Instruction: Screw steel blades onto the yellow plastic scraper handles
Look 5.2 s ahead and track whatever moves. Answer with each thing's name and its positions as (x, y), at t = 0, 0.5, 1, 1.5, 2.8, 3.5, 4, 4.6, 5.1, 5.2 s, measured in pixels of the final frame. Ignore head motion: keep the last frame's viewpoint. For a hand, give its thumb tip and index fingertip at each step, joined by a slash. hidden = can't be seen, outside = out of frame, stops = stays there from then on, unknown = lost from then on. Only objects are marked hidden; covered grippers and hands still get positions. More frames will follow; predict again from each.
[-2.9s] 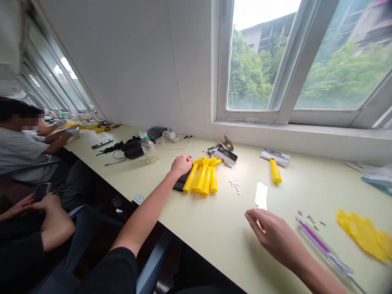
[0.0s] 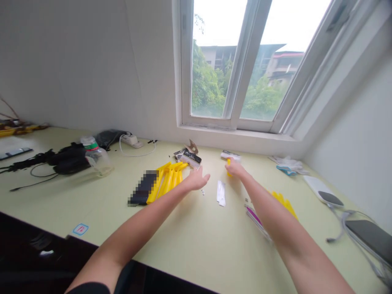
yellow plastic scraper handle: (229, 167) (233, 172) (207, 193) (207, 205) (223, 217) (252, 176) (252, 178) (210, 191) (212, 220) (213, 218)
black and grey packaging card: (231, 156) (231, 151) (211, 165) (226, 193) (226, 195) (222, 199) (203, 151) stops
screwdriver with clear purple handle: (265, 232) (265, 232) (265, 232) (265, 232) (265, 232) (265, 232) (265, 232) (260, 219) (285, 217) (270, 197)
steel scraper blade: hidden hidden hidden hidden hidden (276, 156) (272, 160) (225, 183) (230, 225) (230, 224)
yellow plastic clamp plate: hidden hidden hidden hidden hidden (272, 160) (266, 163) (222, 186) (225, 225) (225, 223)
left hand: (208, 175)/(202, 167) (208, 164)/(204, 161) (211, 177)/(213, 179) (214, 189)/(217, 185) (218, 196)/(215, 197) (209, 200)/(211, 206) (208, 152)/(201, 145) (209, 200)/(210, 197) (206, 221)/(220, 223) (207, 221)/(220, 223)
right hand: (224, 166)/(227, 163) (232, 176)/(229, 168) (212, 197)/(214, 185) (231, 184)/(230, 185) (234, 180)/(229, 179) (284, 171)/(296, 169) (281, 172)/(291, 170) (252, 214)/(254, 211) (272, 196)/(275, 191) (277, 180)/(283, 178)

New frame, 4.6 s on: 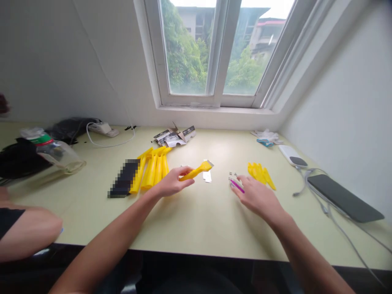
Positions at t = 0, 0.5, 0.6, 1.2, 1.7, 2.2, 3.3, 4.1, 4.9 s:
yellow plastic scraper handle: (195, 172) (199, 199) (199, 197) (200, 198) (199, 197) (199, 200) stops
screwdriver with clear purple handle: (242, 189) (263, 186) (251, 170) (246, 169) (227, 161) hidden (219, 164) (224, 164) (224, 164)
steel scraper blade: (209, 163) (215, 200) (215, 199) (217, 200) (217, 201) (215, 204) stops
yellow plastic clamp plate: (206, 166) (211, 201) (211, 200) (213, 201) (212, 200) (210, 204) stops
left hand: (194, 182)/(195, 178) (193, 201)/(206, 200) (193, 201)/(206, 200) (192, 200)/(206, 200) (193, 200)/(206, 200) (191, 200)/(206, 202) (204, 205)/(199, 205) stops
right hand: (234, 188)/(236, 184) (252, 169)/(255, 164) (257, 153)/(262, 151) (249, 155)/(259, 155) (228, 148)/(235, 147) unknown

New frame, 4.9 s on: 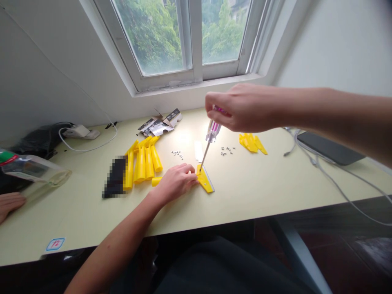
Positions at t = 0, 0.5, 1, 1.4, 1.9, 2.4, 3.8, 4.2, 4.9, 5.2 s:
screwdriver with clear purple handle: (210, 138) (208, 138) (212, 138) (216, 128) (233, 125) (238, 125) (225, 148) (227, 151) (215, 160) (223, 171)
left hand: (199, 180)/(194, 183) (198, 179)/(194, 183) (198, 179)/(194, 183) (198, 180)/(194, 182) (198, 180)/(194, 183) (199, 179)/(197, 179) (198, 184)/(206, 182) stops
right hand: (208, 122)/(209, 116) (206, 126)/(201, 115) (214, 122)/(206, 120) (219, 109)/(217, 105) (237, 105)/(237, 105) (245, 104)/(239, 101) (236, 126)/(234, 117) (238, 135)/(239, 124) (214, 140)/(225, 132) (229, 161)/(233, 152)

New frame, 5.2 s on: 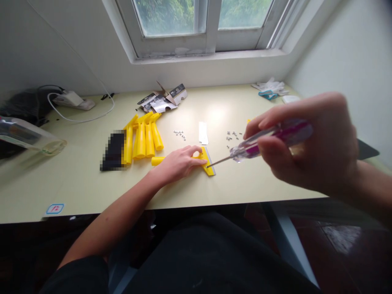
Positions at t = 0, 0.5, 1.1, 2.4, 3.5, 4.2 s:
screwdriver with clear purple handle: (241, 153) (244, 142) (241, 128) stops
right hand: (252, 141)/(258, 132) (265, 114)/(273, 107) (231, 116)/(233, 102) (231, 115)/(228, 108) (237, 113)/(224, 99) (240, 109)/(226, 97)

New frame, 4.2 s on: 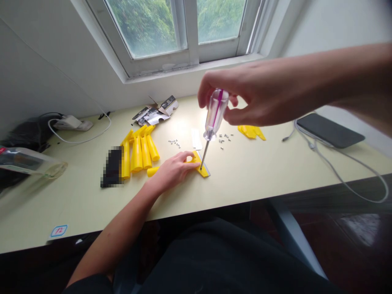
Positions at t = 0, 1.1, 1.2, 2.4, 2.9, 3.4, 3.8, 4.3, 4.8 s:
yellow plastic scraper handle: (188, 166) (189, 163) (189, 163) (182, 166) (181, 165) (177, 164) stops
screwdriver with clear purple handle: (209, 135) (179, 227) (173, 223) (225, 167) (247, 169) (246, 166) stops
steel scraper blade: (205, 165) (205, 161) (205, 162) (201, 163) (201, 163) (201, 164) (202, 172) (207, 181) (198, 147)
yellow plastic clamp plate: (201, 166) (200, 162) (200, 163) (193, 166) (191, 164) (188, 163) stops
left hand: (191, 167)/(201, 167) (192, 171)/(201, 166) (188, 168)/(198, 163) (186, 167)/(194, 165) (185, 168)/(192, 164) (182, 166)/(190, 163) stops
right hand: (216, 116)/(204, 106) (186, 219)/(164, 203) (182, 212)/(175, 209) (219, 158)/(217, 161) (251, 169)/(252, 168) (207, 167)/(200, 161) (204, 181)/(202, 171) (210, 195)/(200, 172) (199, 154)/(193, 140)

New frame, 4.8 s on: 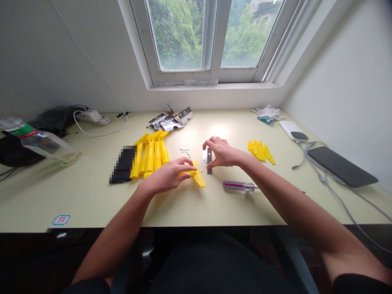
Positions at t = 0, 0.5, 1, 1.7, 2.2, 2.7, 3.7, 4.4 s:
yellow plastic scraper handle: (187, 173) (185, 167) (183, 166) (184, 162) (184, 160) (179, 158) (183, 158) (184, 162)
yellow plastic clamp plate: (198, 175) (197, 165) (197, 163) (216, 154) (262, 153) (255, 150) stops
left hand: (190, 176)/(198, 173) (190, 170)/(197, 167) (190, 168)/(196, 164) (189, 164)/(194, 159) (188, 162)/(193, 158) (184, 159)/(189, 155) (187, 161)/(192, 156) (190, 165)/(199, 162)
right hand: (209, 168)/(205, 153) (201, 175)/(203, 167) (199, 169)/(199, 167) (220, 161)/(217, 159) (265, 151)/(264, 152) (190, 224)/(184, 192) (211, 161)/(206, 157) (203, 166)/(201, 164)

